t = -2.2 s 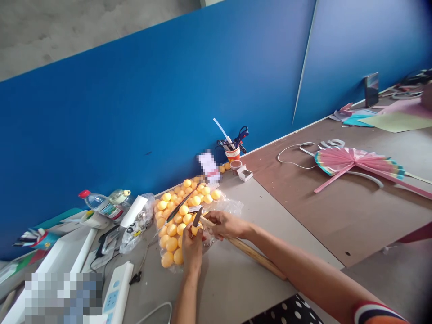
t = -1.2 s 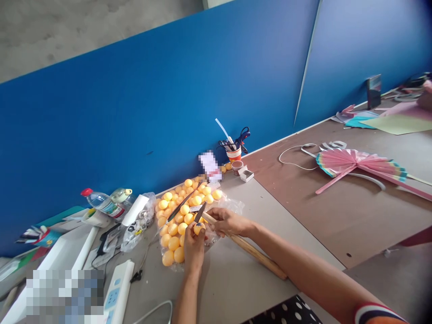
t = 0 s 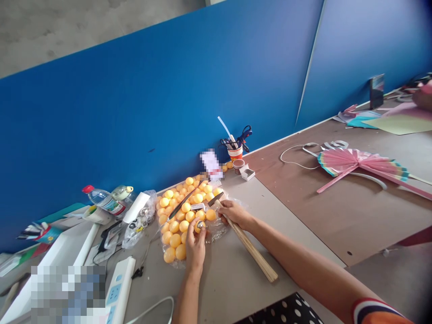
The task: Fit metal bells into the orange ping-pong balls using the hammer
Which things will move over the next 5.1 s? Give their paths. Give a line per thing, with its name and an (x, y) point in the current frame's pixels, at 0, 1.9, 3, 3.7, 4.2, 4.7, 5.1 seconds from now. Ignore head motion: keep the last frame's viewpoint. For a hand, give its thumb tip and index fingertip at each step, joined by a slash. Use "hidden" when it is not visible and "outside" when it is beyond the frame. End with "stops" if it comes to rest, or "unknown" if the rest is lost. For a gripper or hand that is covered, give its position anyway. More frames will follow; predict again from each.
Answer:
orange ping-pong ball with metal bells: (199, 227) (186, 226) (193, 228) hidden hidden hidden (192, 227)
left hand: (204, 225)/(200, 218) (181, 226)/(182, 220) (187, 225)/(190, 223) unknown
right hand: (218, 212)/(221, 212) (212, 233)/(210, 234) (212, 242)/(208, 241) (213, 238)/(211, 242) (209, 237)/(211, 243) (211, 238)/(211, 242) (214, 232)/(211, 236)

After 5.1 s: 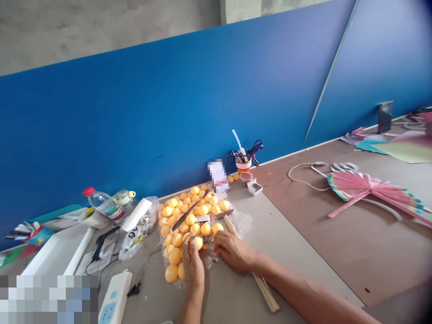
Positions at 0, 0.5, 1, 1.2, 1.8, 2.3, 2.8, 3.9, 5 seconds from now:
orange ping-pong ball with metal bells: (197, 242) (199, 243) (199, 242) (199, 241) (201, 242) (207, 242) stops
left hand: (191, 238)/(194, 235) (195, 239)/(197, 235) (195, 238)/(197, 234) (195, 238)/(197, 233) (197, 238)/(198, 234) (207, 240)/(204, 234) (207, 240)/(207, 233) (215, 244)/(208, 235) (215, 246)/(209, 236)
right hand: (220, 250)/(217, 255) (218, 263)/(215, 260) (217, 260)/(213, 259) (217, 260)/(216, 262) (221, 250)/(216, 252) (221, 243)/(215, 243) (218, 241)/(215, 244) (215, 248)/(214, 246) (218, 248)/(216, 248)

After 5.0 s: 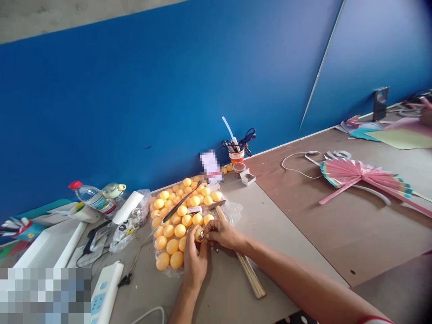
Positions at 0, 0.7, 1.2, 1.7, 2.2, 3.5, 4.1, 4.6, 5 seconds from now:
left hand: (205, 236)/(199, 226) (205, 237)/(200, 227) (205, 237)/(201, 227) (205, 237)/(201, 227) (205, 237)/(200, 227) (205, 239)/(202, 228) (202, 235)/(195, 223) (197, 232)/(194, 223) (198, 232)/(197, 225)
right hand: (208, 238)/(206, 237) (207, 238)/(207, 238) (205, 238)/(208, 239) (206, 240)/(208, 239) (207, 239)/(208, 239) (209, 239)/(210, 237) (205, 232)/(209, 231) (219, 218)/(218, 220) (220, 220)/(216, 219)

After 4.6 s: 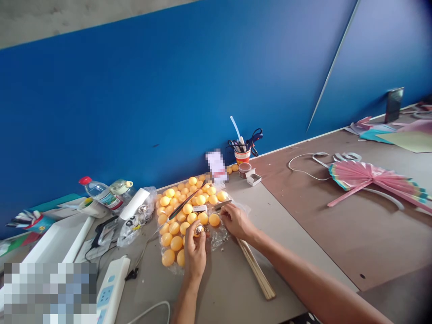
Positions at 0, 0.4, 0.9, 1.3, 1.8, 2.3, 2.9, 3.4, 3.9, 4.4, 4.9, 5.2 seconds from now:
wooden-handled hammer: (243, 245) (244, 246) (244, 246) (244, 246) (247, 241) (245, 249) (252, 261) (248, 267) (245, 267) (248, 268) (251, 268) (252, 269)
right hand: (225, 217)/(223, 219) (225, 219)/(221, 218) (225, 220)/(223, 212) (229, 221)/(224, 211) (228, 216)/(223, 204) (216, 227)/(213, 218) (217, 233)/(213, 236) (215, 235)/(213, 229) (215, 236)/(213, 231) (216, 240)/(215, 235) (217, 237)/(215, 232) (217, 239)/(215, 236)

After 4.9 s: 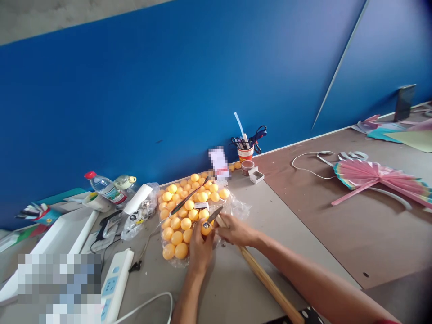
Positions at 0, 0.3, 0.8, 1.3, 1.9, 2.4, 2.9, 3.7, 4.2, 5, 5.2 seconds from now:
wooden-handled hammer: (252, 262) (253, 263) (255, 259) (254, 252) (250, 249) (247, 250) (246, 247) stops
right hand: (218, 232)/(217, 228) (218, 234)/(217, 231) (218, 234)/(219, 231) (221, 219)/(223, 217) (227, 214)/(225, 209) (226, 218)/(224, 212) (220, 223)/(213, 220) (219, 229)/(211, 224) (220, 226)/(215, 227) (223, 243)/(223, 247) (223, 241)/(223, 246)

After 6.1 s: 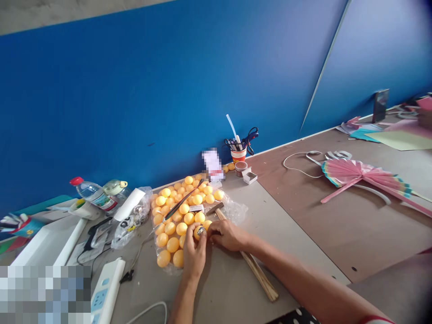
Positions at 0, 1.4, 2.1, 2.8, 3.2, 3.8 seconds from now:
right hand: (214, 239)/(210, 242) (207, 236)/(207, 234) stops

